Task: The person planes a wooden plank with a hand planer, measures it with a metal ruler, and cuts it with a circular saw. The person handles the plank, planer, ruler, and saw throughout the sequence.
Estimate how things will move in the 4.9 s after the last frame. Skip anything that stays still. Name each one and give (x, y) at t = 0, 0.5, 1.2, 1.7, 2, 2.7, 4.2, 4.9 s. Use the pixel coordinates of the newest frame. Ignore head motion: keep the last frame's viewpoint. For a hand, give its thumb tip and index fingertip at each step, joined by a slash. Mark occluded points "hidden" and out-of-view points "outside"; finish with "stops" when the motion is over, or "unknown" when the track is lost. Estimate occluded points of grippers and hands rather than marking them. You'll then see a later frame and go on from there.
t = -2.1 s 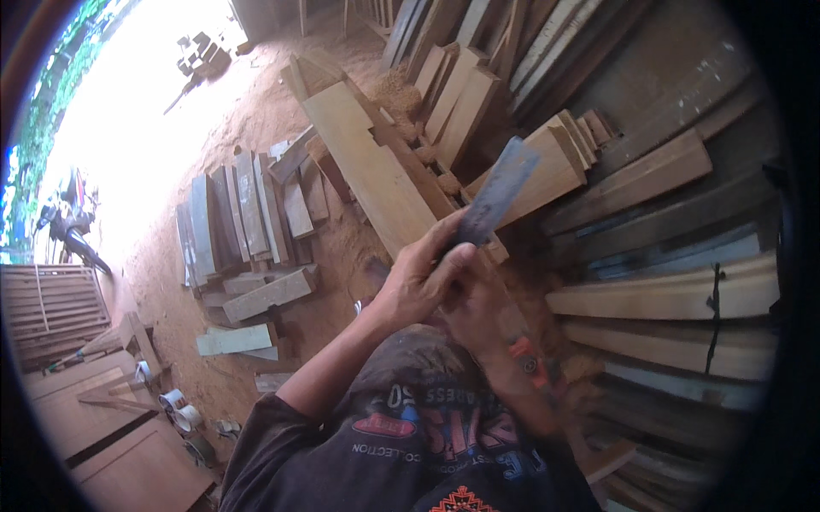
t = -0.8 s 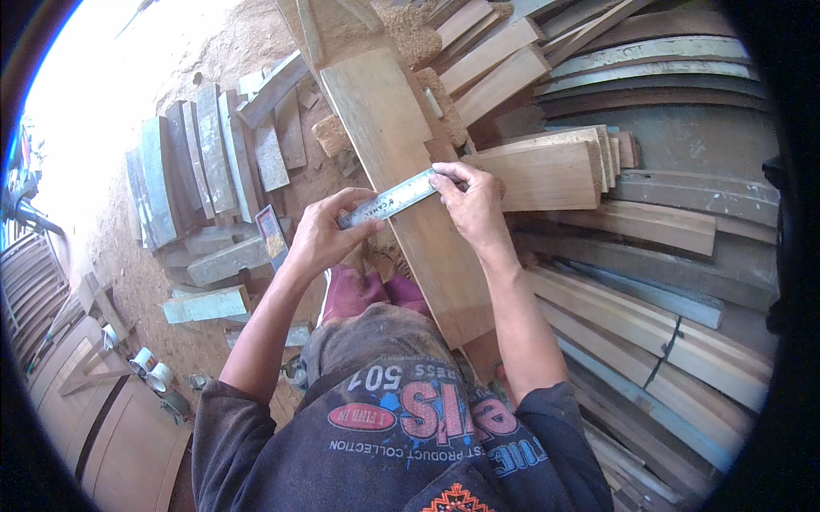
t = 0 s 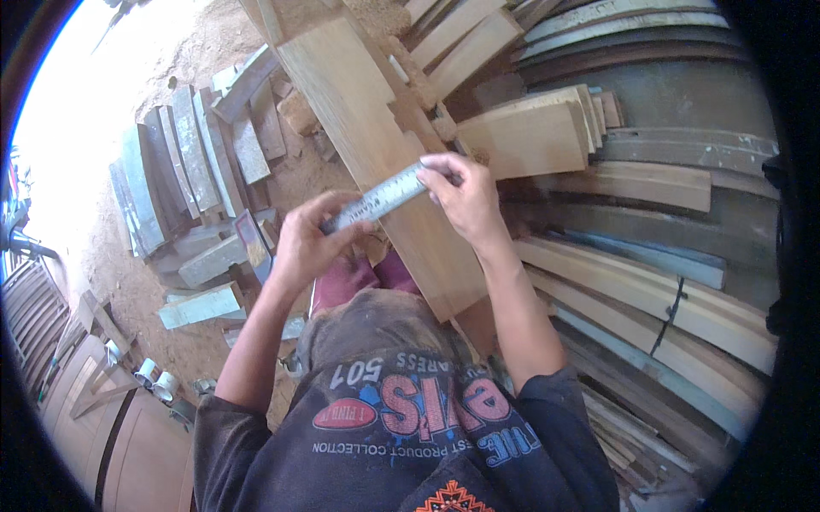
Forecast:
metal ruler: (377, 201) (436, 312) (434, 306) (433, 309) (431, 312) (433, 319) (431, 321) (422, 299)
left hand: (366, 231)/(357, 201) (428, 333)/(421, 310) (429, 328)/(419, 304) (429, 330)/(419, 307) (429, 334)/(418, 311) (436, 343)/(424, 320) (427, 343)/(417, 318) (421, 324)/(406, 298)
right hand: (422, 176)/(423, 167) (471, 294)/(470, 286) (471, 282)/(464, 281) (468, 284)/(456, 294) (464, 284)/(450, 293) (459, 285)/(445, 293) (464, 291)/(450, 308) (455, 268)/(443, 283)

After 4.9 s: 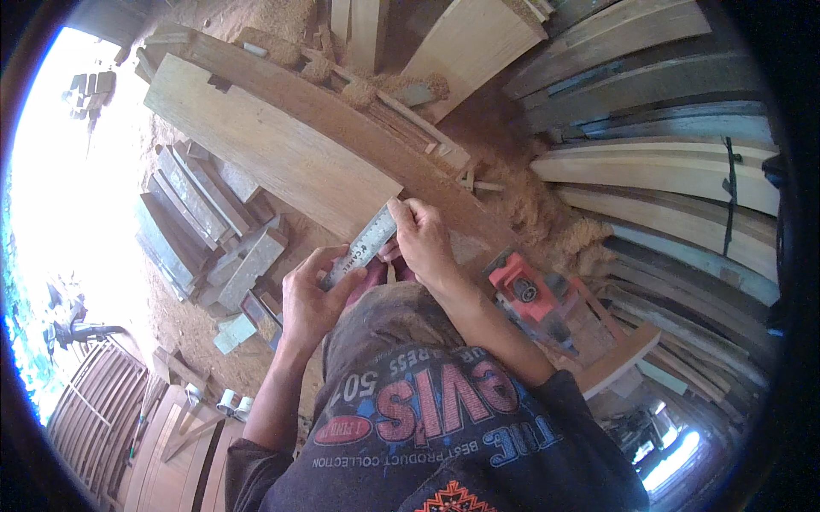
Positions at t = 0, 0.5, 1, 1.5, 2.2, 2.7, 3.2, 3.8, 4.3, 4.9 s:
metal ruler: (361, 247) (362, 249) (365, 248) (370, 250) (405, 262) (366, 247) (364, 246) (405, 261) (373, 243) (371, 235)
left hand: (363, 276)/(344, 251) (361, 277)/(343, 252) (360, 280)/(346, 256) (366, 278)/(351, 256) (398, 289)/(382, 266) (367, 277)/(347, 253) (362, 277)/(342, 251) (400, 287)/(386, 265) (373, 273)/(356, 250) (372, 264)/(356, 240)
right hand: (392, 201)/(389, 223) (394, 199)/(388, 224) (391, 202)/(389, 228) (400, 201)/(395, 224) (433, 222)/(424, 237) (396, 204)/(388, 220) (394, 201)/(388, 218) (433, 225)/(429, 237) (403, 208)/(401, 201) (402, 200)/(401, 194)

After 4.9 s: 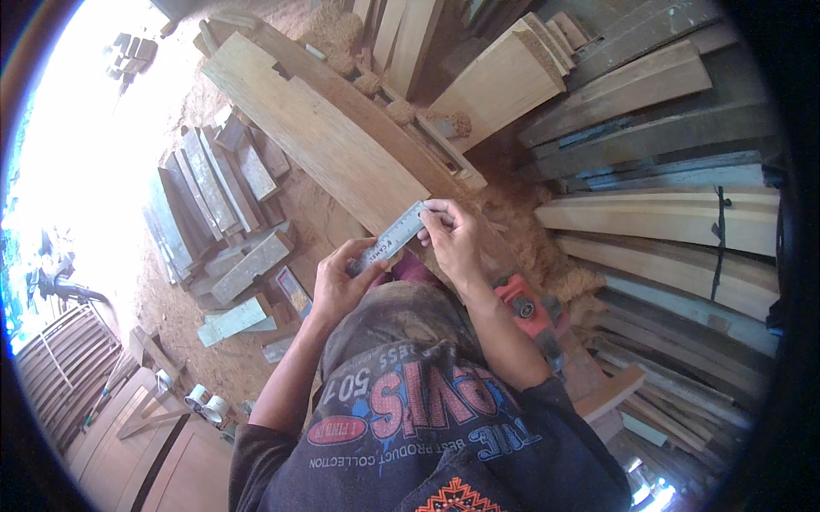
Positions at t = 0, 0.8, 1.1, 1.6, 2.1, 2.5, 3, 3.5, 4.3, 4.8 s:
metal ruler: (389, 239) (283, 127) (282, 126) (275, 129) (318, 192) (652, 332) (591, 353) hidden hidden hidden
left hand: (386, 266)/(373, 243) (278, 151)/(270, 134) (274, 149)/(269, 135) (261, 156)/(255, 142) (315, 215)/(311, 195) (449, 319)/(447, 295) (390, 287)/(388, 270) (350, 299)/(347, 292) (329, 321)/(332, 318) (329, 370)/(331, 366)
right hand: (423, 212)/(422, 207) (309, 95)/(312, 91) (308, 97)/(312, 91) (317, 102)/(319, 95) (317, 284)/(321, 254) (608, 356)/(604, 347) (580, 367)/(578, 365) (576, 338)/(573, 333) (586, 309)/(593, 304) (456, 299)/(456, 286)

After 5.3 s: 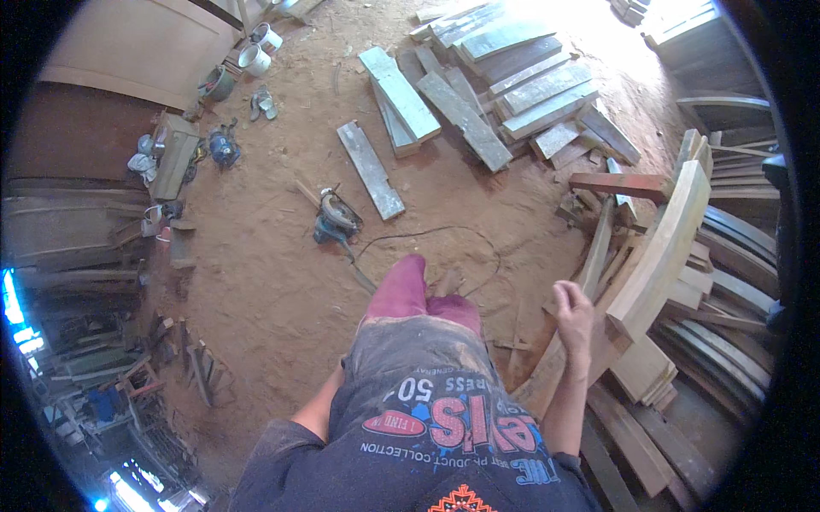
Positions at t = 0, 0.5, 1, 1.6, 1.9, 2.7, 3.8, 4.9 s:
blue circular saw with wooden guide fence: (336, 218) (336, 218) (336, 218) (336, 221) (335, 221) (382, 286) (525, 300) (580, 373)
left hand: (361, 345)/(357, 348) (346, 329)/(319, 323) (309, 310)/(290, 284) (297, 307)/(291, 299) (294, 304)/(289, 297) (309, 290)/(303, 282) (518, 240)/(507, 236) (591, 310)/(590, 275)
right hand: (554, 288)/(554, 286) (474, 304)/(478, 304) (340, 306)/(348, 308) (339, 248)/(350, 235) (332, 245)/(347, 238) (364, 291)/(385, 283) (524, 313)/(539, 306) (585, 392)/(594, 392)

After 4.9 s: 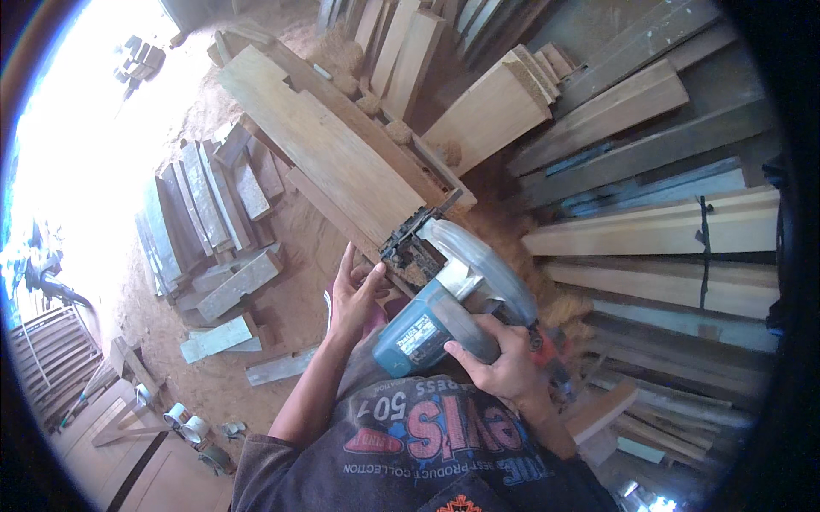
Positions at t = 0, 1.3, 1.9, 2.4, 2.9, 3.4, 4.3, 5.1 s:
blue circular saw with wooden guide fence: (451, 297) (444, 309) (440, 320) (401, 352) (374, 345) (377, 344) (404, 359) (448, 302)
left hand: (381, 268)/(351, 246) (383, 280)/(387, 271) (374, 286)/(359, 267) (355, 315)/(364, 300) (334, 310)/(338, 308) (338, 310)/(344, 303) (357, 314)/(359, 305) (386, 278)/(360, 263)
right hand: (448, 349)/(459, 325) (439, 369)/(448, 345) (434, 376)/(442, 353) (397, 398)/(409, 381) (362, 375)/(377, 359) (364, 376)/(378, 360) (402, 407)/(413, 391) (456, 352)/(464, 336)

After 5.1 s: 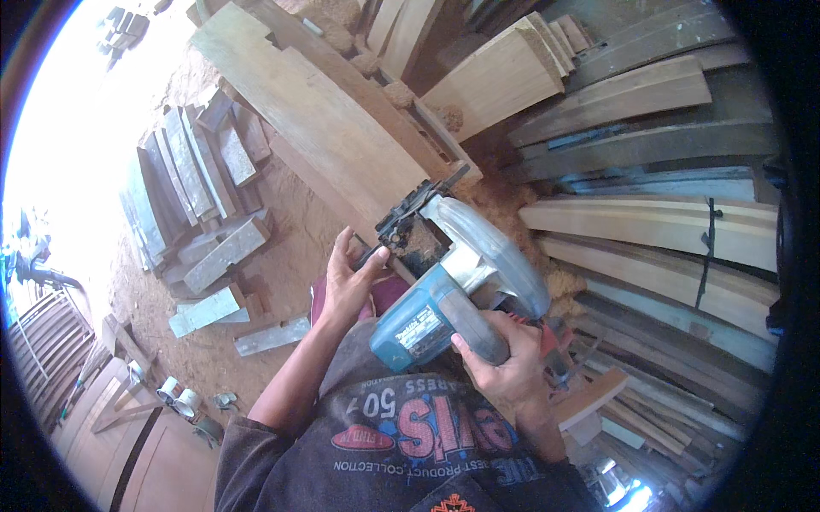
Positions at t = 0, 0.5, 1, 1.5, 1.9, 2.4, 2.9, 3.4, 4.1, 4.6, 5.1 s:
blue circular saw with wooden guide fence: (452, 282) (447, 285) (386, 331) (378, 320) (379, 320) (407, 327) (452, 278) (449, 277) (446, 280) (447, 265) (447, 255)
left hand: (382, 249)/(353, 230) (378, 250)/(352, 229) (327, 295)/(322, 275) (328, 285)/(323, 266) (327, 285)/(322, 268) (345, 277)/(332, 246) (379, 240)/(367, 220) (378, 244)/(363, 221) (397, 251)/(376, 229) (394, 234)/(377, 214) (411, 208)/(385, 209)
right hand: (459, 337)/(468, 319) (450, 346)/(458, 326) (379, 382)/(391, 365) (368, 362)/(382, 345) (367, 363)/(381, 344) (400, 387)/(412, 374) (456, 330)/(465, 313) (452, 334)/(461, 314) (450, 327)/(459, 306) (445, 318)/(459, 287) (446, 310)/(467, 267)

